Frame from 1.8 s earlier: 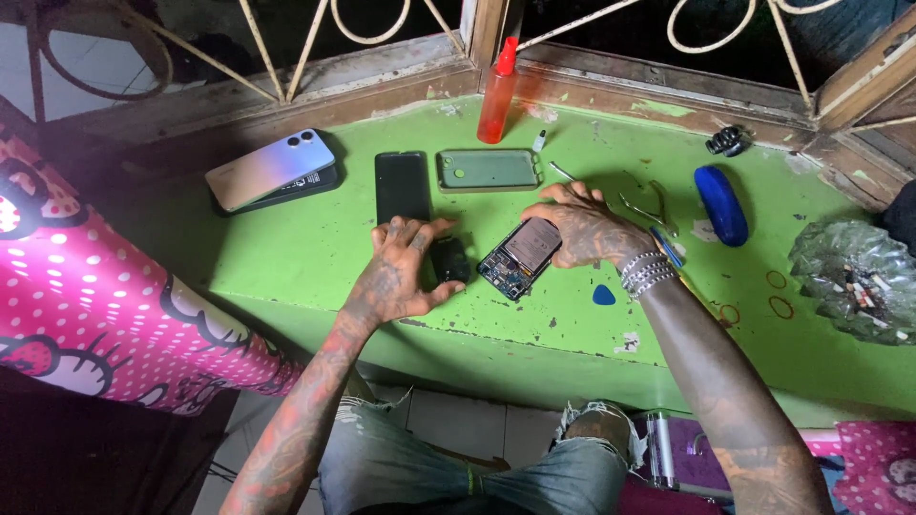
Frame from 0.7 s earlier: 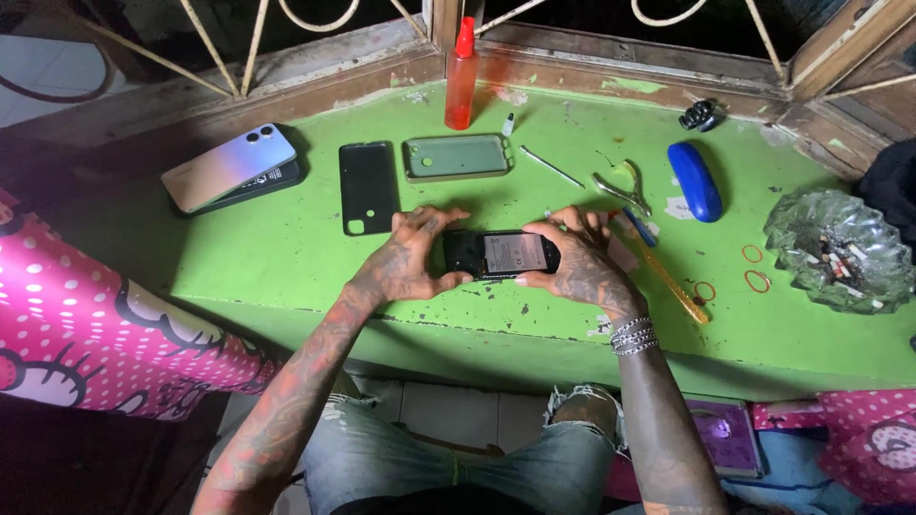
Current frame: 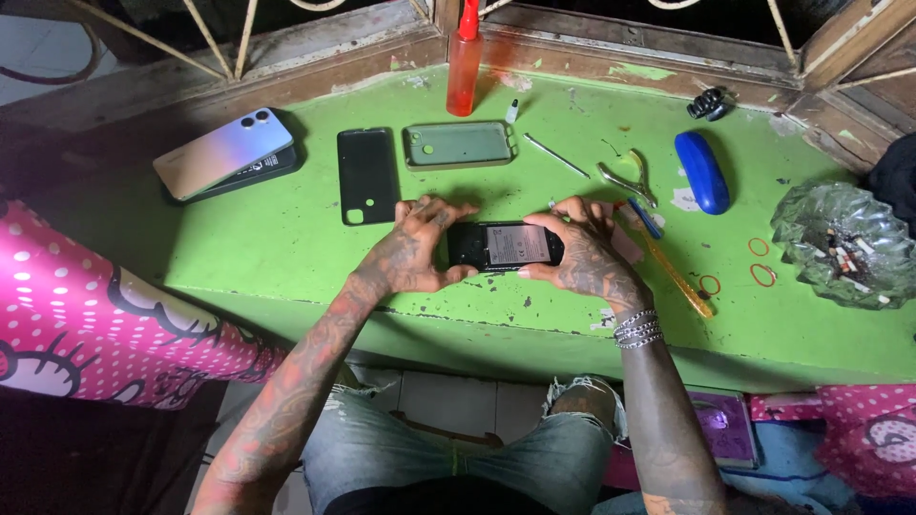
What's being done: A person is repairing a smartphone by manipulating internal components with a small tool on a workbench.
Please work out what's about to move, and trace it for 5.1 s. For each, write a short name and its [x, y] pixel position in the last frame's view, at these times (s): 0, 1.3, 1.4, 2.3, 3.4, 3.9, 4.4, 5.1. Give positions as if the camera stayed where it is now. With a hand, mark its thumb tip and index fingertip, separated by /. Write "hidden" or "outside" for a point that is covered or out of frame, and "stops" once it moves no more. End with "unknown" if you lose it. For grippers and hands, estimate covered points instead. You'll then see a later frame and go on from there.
left hand: [468, 276]/[472, 210] [471, 283]/[469, 207] [463, 276]/[465, 212] [448, 252]/[455, 235] [442, 254]/[455, 247] [456, 279]/[457, 249] [452, 276]/[456, 248] [456, 271]/[460, 247]
right hand: [527, 276]/[527, 222] [470, 295]/[473, 258] [472, 294]/[472, 258] [474, 277]/[471, 256] [473, 274]/[469, 258] [478, 271]/[468, 259] [570, 260]/[572, 244] [572, 271]/[561, 258]

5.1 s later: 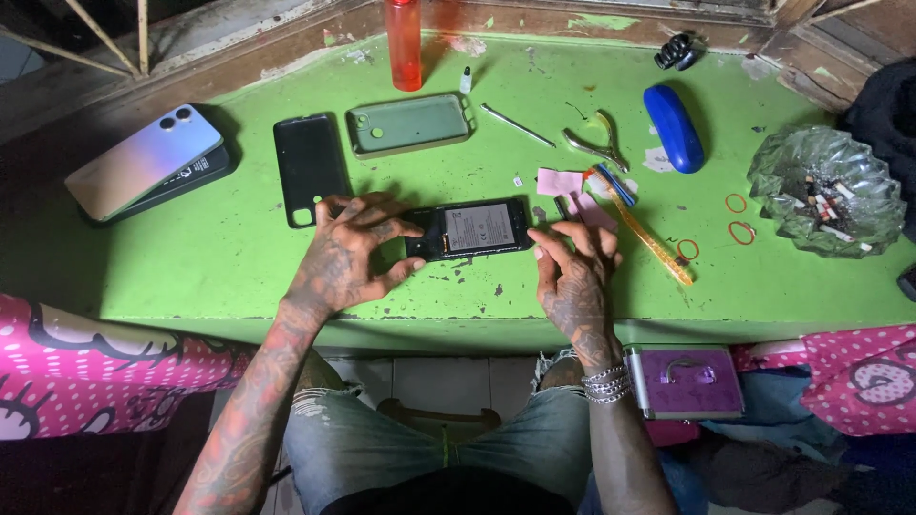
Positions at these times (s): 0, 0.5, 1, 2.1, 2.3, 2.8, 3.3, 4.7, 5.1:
pink tweezers: hidden hidden [584, 221] [592, 211] [572, 213] [537, 208] [518, 207] [486, 211] [479, 205]
left hand: [417, 268]/[418, 240] [419, 257]/[416, 240] [417, 253]/[417, 239] [427, 290]/[416, 249] [430, 291]/[418, 247] [427, 303]/[420, 249] stops
right hand: [543, 251]/[530, 238] [559, 237]/[545, 225] [593, 224]/[595, 217] [597, 213]/[599, 203] [579, 216]/[581, 205] [539, 214]/[542, 194] [510, 213]/[512, 197] [476, 213]/[477, 203] [474, 209]/[475, 196]

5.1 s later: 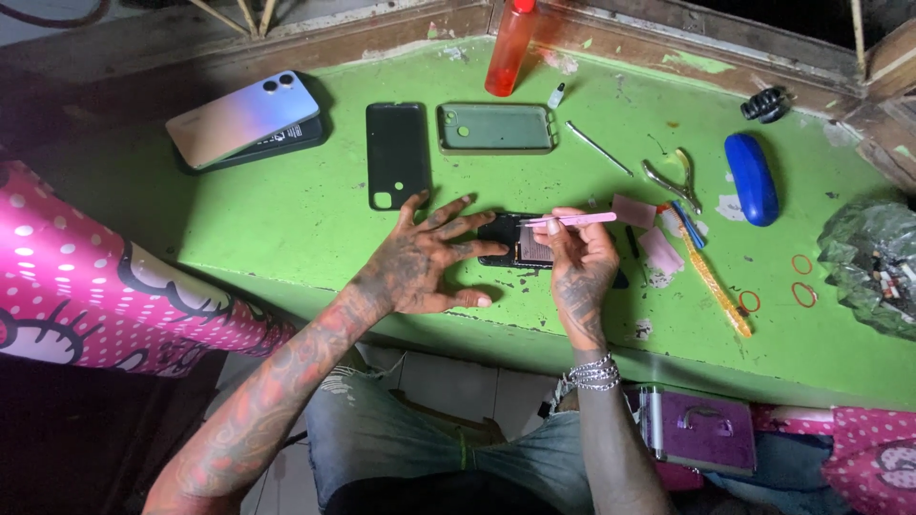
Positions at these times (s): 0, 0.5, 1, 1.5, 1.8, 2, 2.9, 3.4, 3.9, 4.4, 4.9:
pink tweezers: [570, 220] [550, 119] stops
right hand: [555, 223]/[558, 210] [535, 119]/[539, 109] stops

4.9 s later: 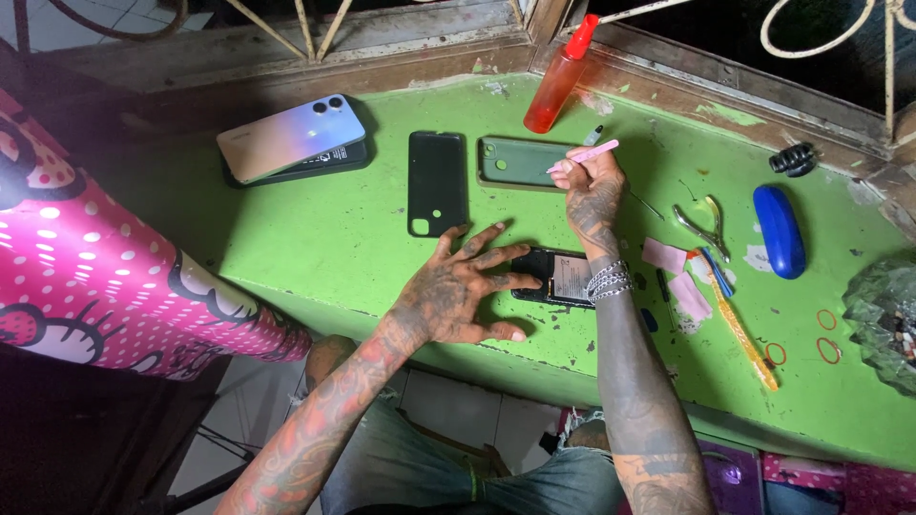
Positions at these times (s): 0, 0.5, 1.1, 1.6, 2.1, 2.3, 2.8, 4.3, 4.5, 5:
pink tweezers: [584, 156] [599, 178] [581, 261] [573, 259] stops
right hand: [566, 156]/[571, 151] [581, 180]/[584, 171] [558, 260]/[564, 251] [553, 255]/[557, 249] stops

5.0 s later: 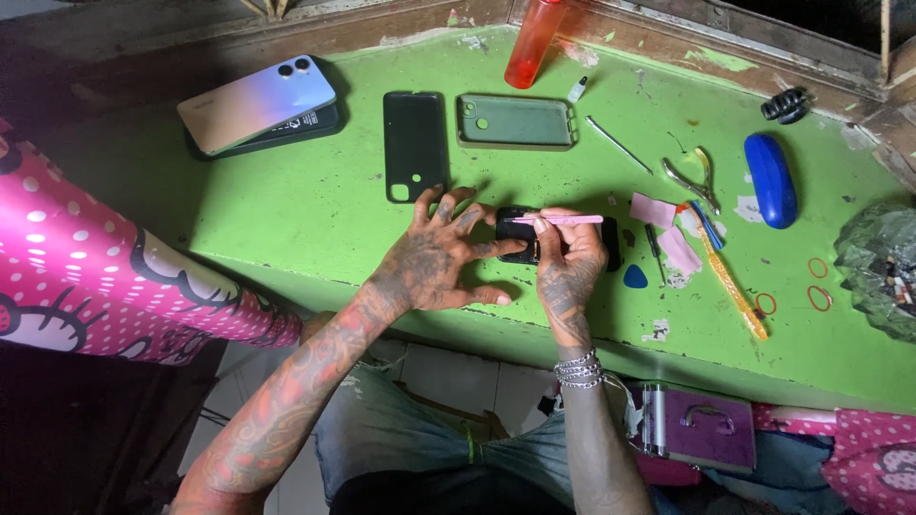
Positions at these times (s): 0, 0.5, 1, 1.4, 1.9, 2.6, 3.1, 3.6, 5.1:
pink tweezers: [555, 220] [554, 219] [556, 219] [555, 221] [557, 223] [559, 222] [559, 223] [547, 228] [537, 233]
right hand: [534, 216]/[541, 209] [533, 218]/[540, 209] [534, 216]/[540, 209] [536, 217]/[541, 210] [536, 219]/[542, 212] [537, 220]/[543, 211] [536, 219]/[542, 212] [524, 220]/[525, 215] [518, 225]/[518, 222]

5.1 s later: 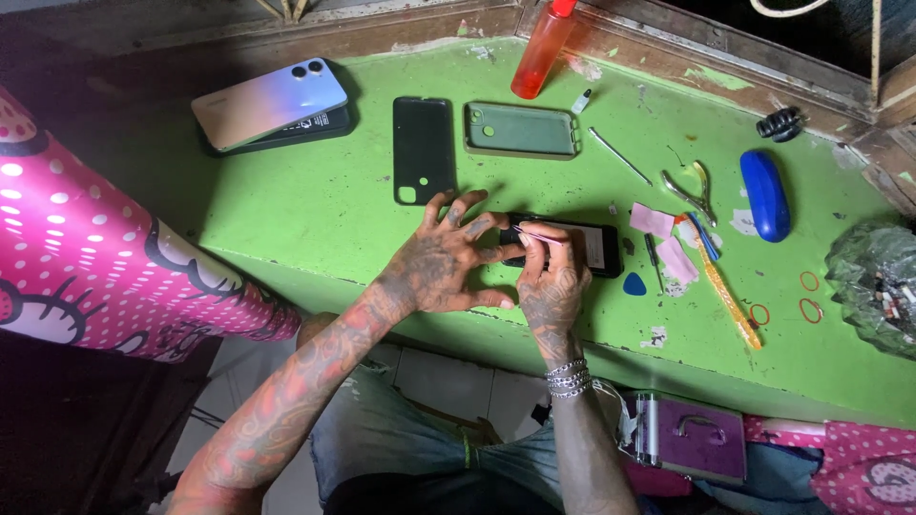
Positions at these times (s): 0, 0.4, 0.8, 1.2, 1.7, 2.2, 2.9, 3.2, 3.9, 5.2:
pink tweezers: [541, 237] [541, 238] [549, 235] [548, 234] [550, 235] [542, 235] [554, 229] [557, 230] [551, 231] [559, 229]
right hand: [522, 230]/[523, 226] [524, 230]/[523, 225] [530, 229]/[531, 226] [527, 227]/[527, 225] [528, 231]/[531, 226] [520, 231]/[522, 227] [532, 225]/[535, 219] [537, 225]/[540, 219] [531, 227]/[533, 221] [539, 223]/[544, 217]

